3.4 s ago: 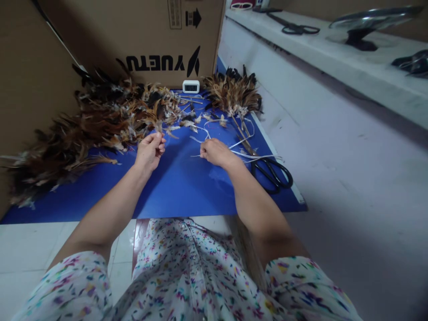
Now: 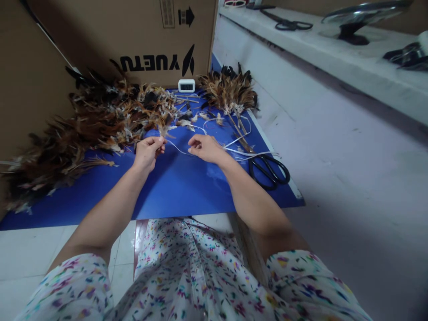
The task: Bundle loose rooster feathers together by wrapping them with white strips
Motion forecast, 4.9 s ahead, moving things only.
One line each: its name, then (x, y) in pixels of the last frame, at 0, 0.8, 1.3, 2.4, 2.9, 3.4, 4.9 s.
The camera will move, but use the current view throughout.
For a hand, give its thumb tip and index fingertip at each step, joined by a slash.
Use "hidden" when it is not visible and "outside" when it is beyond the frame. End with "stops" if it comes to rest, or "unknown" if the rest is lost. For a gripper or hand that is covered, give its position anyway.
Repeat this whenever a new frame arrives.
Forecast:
small brown feather bundle: (163, 128) (165, 127) (138, 120) (169, 127) (174, 132) (180, 141) (182, 134)
short white strip: (178, 149) (174, 144) (167, 136) (174, 145) (174, 146) (174, 148) (176, 144)
left hand: (166, 137)/(164, 142) (168, 138)/(166, 143) (145, 125)/(145, 133) (172, 140)/(169, 145) (171, 142)/(169, 147) (174, 149)/(175, 153) (175, 146)/(176, 149)
right hand: (189, 150)/(188, 147) (179, 147)/(180, 151) (185, 142)/(186, 145) (176, 155)/(173, 140) (179, 148)/(178, 152) (180, 149)/(178, 150) (180, 144)/(176, 147)

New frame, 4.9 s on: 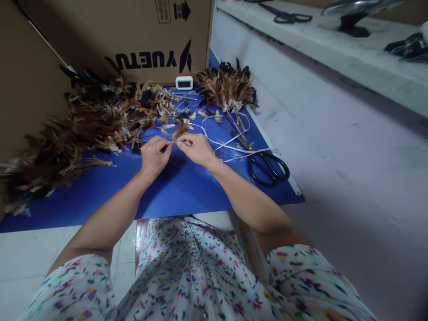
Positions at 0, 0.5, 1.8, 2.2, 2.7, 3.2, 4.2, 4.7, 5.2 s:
small brown feather bundle: (180, 133) (179, 131) (181, 126) (180, 133) (177, 139) (177, 143) (183, 155) (185, 158) (181, 158)
short white strip: (174, 143) (173, 145) (176, 145) (174, 145) (174, 146) (175, 147) (184, 150) (183, 146) (179, 145)
left hand: (173, 144)/(174, 148) (176, 145)/(175, 150) (176, 143)/(173, 146) (173, 141)/(171, 143) (174, 142)/(172, 144) (174, 142)/(170, 145) (186, 152)/(179, 151) (188, 155)/(183, 156) (185, 150)/(179, 150)
right hand: (178, 143)/(174, 146) (174, 140)/(179, 146) (174, 140)/(186, 145) (172, 144)/(181, 147) (173, 145)/(180, 148) (174, 148)/(179, 149) (187, 144)/(186, 147) (185, 141)/(182, 140) (185, 151)/(182, 150)

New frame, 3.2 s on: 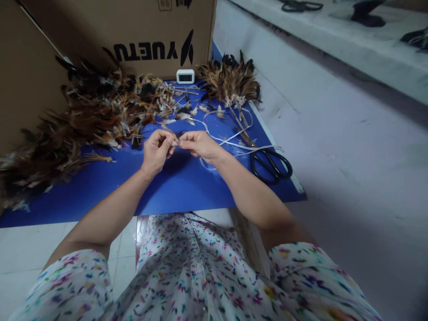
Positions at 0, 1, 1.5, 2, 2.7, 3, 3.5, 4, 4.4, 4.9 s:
small brown feather bundle: (178, 139) (184, 151) (187, 154) (182, 154) (182, 154) (182, 153) (181, 154) (181, 150) stops
short white strip: (176, 143) (185, 146) (184, 142) (180, 141) (180, 140) (179, 140) (177, 141) (176, 135) (175, 134) (170, 133)
left hand: (175, 137)/(171, 140) (187, 148)/(180, 147) (190, 151)/(184, 152) (186, 146)/(180, 146) (186, 147)/(179, 147) (186, 146)/(178, 146) (184, 147)/(175, 147) (185, 149)/(174, 143) (185, 149)/(173, 142) (186, 148)/(171, 142)
right hand: (175, 144)/(180, 145) (188, 140)/(188, 143) (186, 137)/(183, 136) (186, 147)/(183, 146) (185, 145)/(186, 148) (184, 143)/(185, 146) (185, 147)/(185, 149) (186, 152)/(180, 147) (184, 155)/(179, 146) (186, 152)/(183, 147)

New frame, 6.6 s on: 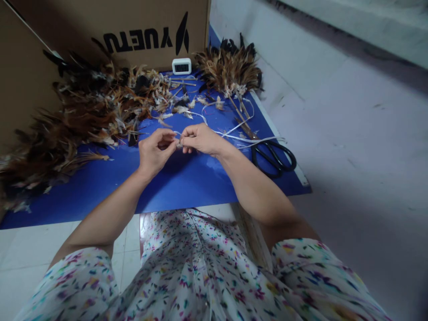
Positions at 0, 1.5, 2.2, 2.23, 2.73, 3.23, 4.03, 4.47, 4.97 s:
small brown feather bundle: (182, 144) (193, 141) (189, 148) (189, 147) (170, 115) (159, 112) (159, 109) (159, 111) (179, 123)
short white strip: (177, 135) (179, 134) (181, 142) (181, 142) (166, 135) (161, 135) (160, 134) (162, 135) (175, 142)
long white strip: (235, 128) (235, 128) (235, 128) (235, 128) (227, 132) (221, 135) (236, 128) (243, 121) (256, 106)
left hand: (178, 142)/(175, 137) (177, 137)/(174, 139) (178, 145)/(181, 142) (178, 145)/(181, 143) (170, 130)/(169, 134) (161, 123)/(160, 130) (162, 124)/(158, 129) (165, 127)/(162, 130) (178, 140)/(176, 139)
right hand: (181, 143)/(181, 145) (188, 132)/(190, 135) (185, 140)/(186, 143) (185, 140)/(185, 143) unknown

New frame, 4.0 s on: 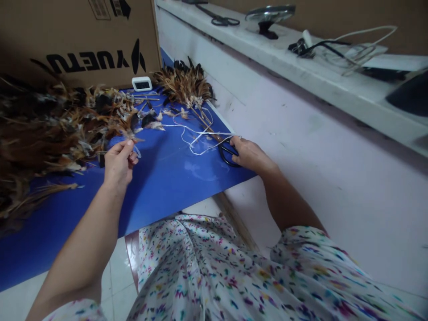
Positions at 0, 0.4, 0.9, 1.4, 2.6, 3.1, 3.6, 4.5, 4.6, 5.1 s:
small brown feather bundle: (130, 128) (131, 129) (152, 137) (155, 140) (58, 48) outside outside (99, 91) (82, 90) (73, 62)
short white strip: (136, 150) (138, 151) (152, 155) (155, 158) (129, 136) (58, 145) (68, 32) (108, 120) (96, 119) (98, 113)
long white strip: (203, 134) (207, 128) (214, 115) (221, 112) (171, 115) (135, 115) (126, 13) (173, 133) stops
large black-handled scissors: (225, 149) (225, 149) (225, 149) (225, 149) (225, 149) (225, 149) (225, 149) (225, 149) (214, 153) (219, 159)
left hand: (136, 141)/(133, 145) (140, 143)/(137, 146) (155, 152)/(153, 152) (157, 154)/(154, 152) (93, 110)/(101, 114) outside outside (96, 109)/(95, 106) (69, 97)/(66, 93) (93, 98)/(90, 97)
right hand: (234, 156)/(230, 146) (242, 161)/(237, 147) (220, 132)/(220, 124) (228, 121)/(226, 125) (184, 72)/(177, 77) (236, 106)/(239, 111) unknown

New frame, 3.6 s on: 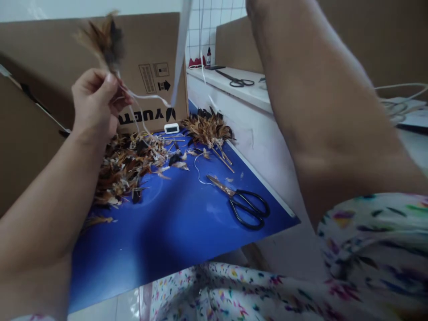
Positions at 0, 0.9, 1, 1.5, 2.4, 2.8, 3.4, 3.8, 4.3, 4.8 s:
small brown feather bundle: (104, 45) (143, 142) (132, 142) (135, 136) (119, 175) (115, 177) (131, 176) (136, 176) (138, 176) (140, 177)
short white strip: (137, 120) (146, 162) (137, 161) (144, 164) (156, 193) (154, 194) (163, 197) (163, 198) (161, 204) (160, 206)
long white strip: (173, 103) (197, 171) stops
large black-handled scissors: (239, 201) (239, 201) (238, 203) (244, 210) (174, 219) (175, 217) (179, 213) (183, 211) (185, 211) (197, 199)
left hand: (116, 78)/(113, 84) (139, 154)/(139, 153) (123, 148)/(122, 145) (142, 155)/(140, 155) (137, 181)/(135, 184) (134, 182)/(132, 186) (145, 184)/(144, 188) (151, 185)/(148, 190) stops

